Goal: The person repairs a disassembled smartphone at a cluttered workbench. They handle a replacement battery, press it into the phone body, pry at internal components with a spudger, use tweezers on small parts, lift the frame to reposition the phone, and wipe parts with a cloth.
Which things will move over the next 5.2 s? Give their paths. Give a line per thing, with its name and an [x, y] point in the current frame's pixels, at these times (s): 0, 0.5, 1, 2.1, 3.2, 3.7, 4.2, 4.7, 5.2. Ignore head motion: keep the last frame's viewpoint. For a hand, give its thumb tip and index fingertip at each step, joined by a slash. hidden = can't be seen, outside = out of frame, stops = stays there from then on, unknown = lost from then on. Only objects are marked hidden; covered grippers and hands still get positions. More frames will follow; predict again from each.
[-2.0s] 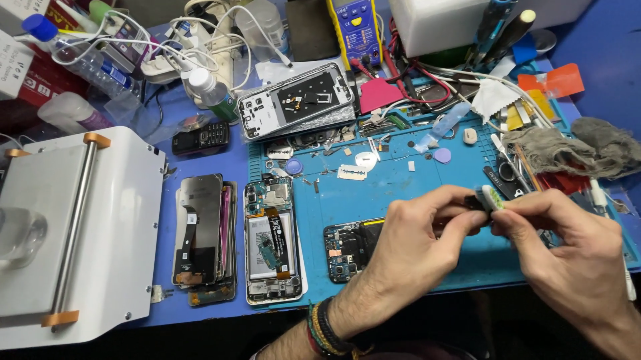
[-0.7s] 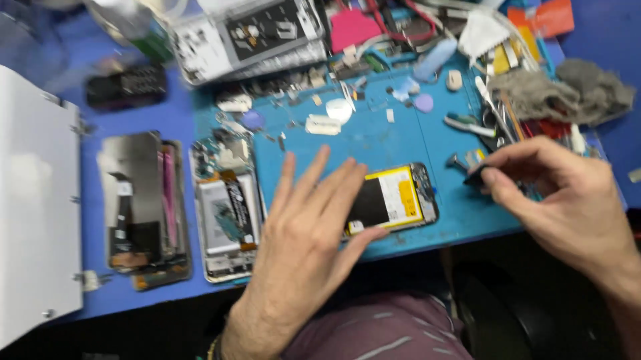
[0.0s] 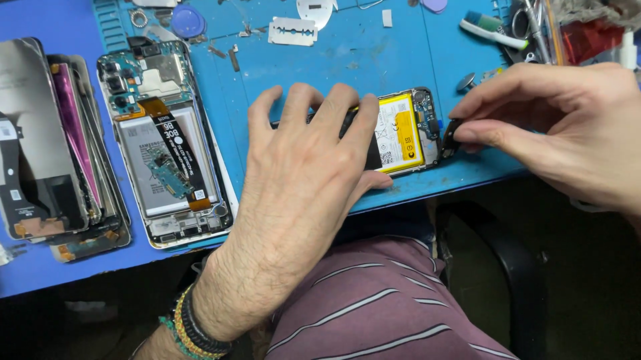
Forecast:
small black speaker module: [451, 137] [436, 144] [435, 143] [434, 130] [445, 129] [447, 137] [450, 142] [465, 149] [458, 148]
left hand: [385, 180]/[371, 99] [389, 177]/[372, 96] [390, 176]/[369, 96] [394, 175]/[373, 91] [438, 162]/[447, 112] [438, 164]/[450, 107] [437, 168]/[446, 115] [455, 179]/[460, 136] [450, 201]/[453, 146]
right hand: [469, 135]/[462, 111] [453, 137]/[440, 119] [451, 135]/[439, 120] [457, 169]/[437, 150] [464, 186]/[444, 154] [469, 188]/[447, 156] [479, 194]/[454, 164] [473, 192]/[470, 172] [468, 177]/[461, 168]

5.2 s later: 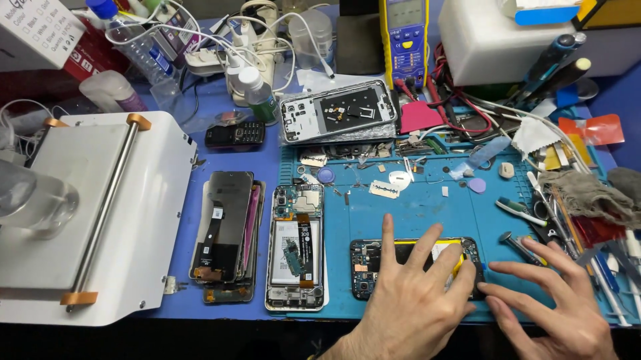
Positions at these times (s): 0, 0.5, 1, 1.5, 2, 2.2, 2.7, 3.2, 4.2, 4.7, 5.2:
small gold flex cable: [335, 113] [335, 113] [335, 113] [335, 113] [335, 113] [335, 113] [339, 111] [342, 110] [415, 167] [424, 213] [424, 213]
left hand: [471, 307]/[467, 264] [453, 324]/[461, 313] [456, 322]/[471, 310] [460, 324]/[472, 307] [460, 319]/[471, 305] [460, 318]/[471, 308] [460, 319]/[471, 306] [460, 319]/[474, 305] [448, 324]/[469, 302] [448, 317]/[466, 295] [452, 320]/[465, 300]
right hand: [494, 304]/[485, 294] [497, 258]/[491, 222] [373, 135]/[346, 61] [357, 129]/[333, 77] [354, 132]/[332, 77] [347, 106]/[343, 93] [351, 116]/[345, 108] [351, 113]/[350, 107] [427, 180]/[426, 163] [447, 215]/[437, 199] [613, 190]/[610, 172]

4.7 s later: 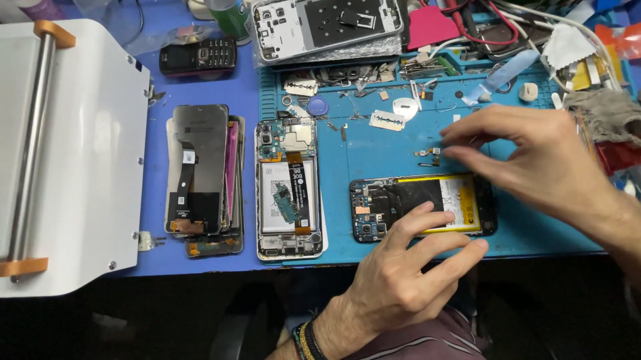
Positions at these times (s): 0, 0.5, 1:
right hand: [459, 157]/[449, 138] [632, 125]/[629, 105] [512, 107]/[521, 95]

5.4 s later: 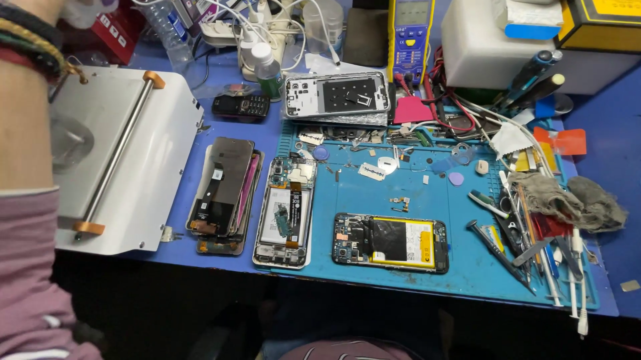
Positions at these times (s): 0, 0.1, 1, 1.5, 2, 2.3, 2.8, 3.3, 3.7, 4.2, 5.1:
pink-labelled plastic bottle with heart-shaped lid: hidden hidden [401, 257] [419, 237] [408, 245] [398, 254] [385, 259] [391, 265] [395, 268] [390, 273] [370, 228]
left hand: [123, 48]/[100, 25] [165, 59]/[139, 36] [385, 273]/[395, 223] [431, 320]/[431, 308] [393, 310]/[396, 195] [387, 262]/[403, 227] [403, 279]/[400, 236] [379, 267]/[400, 238] [389, 256]/[405, 240] [372, 255]/[385, 243] [329, 205]/[373, 194]

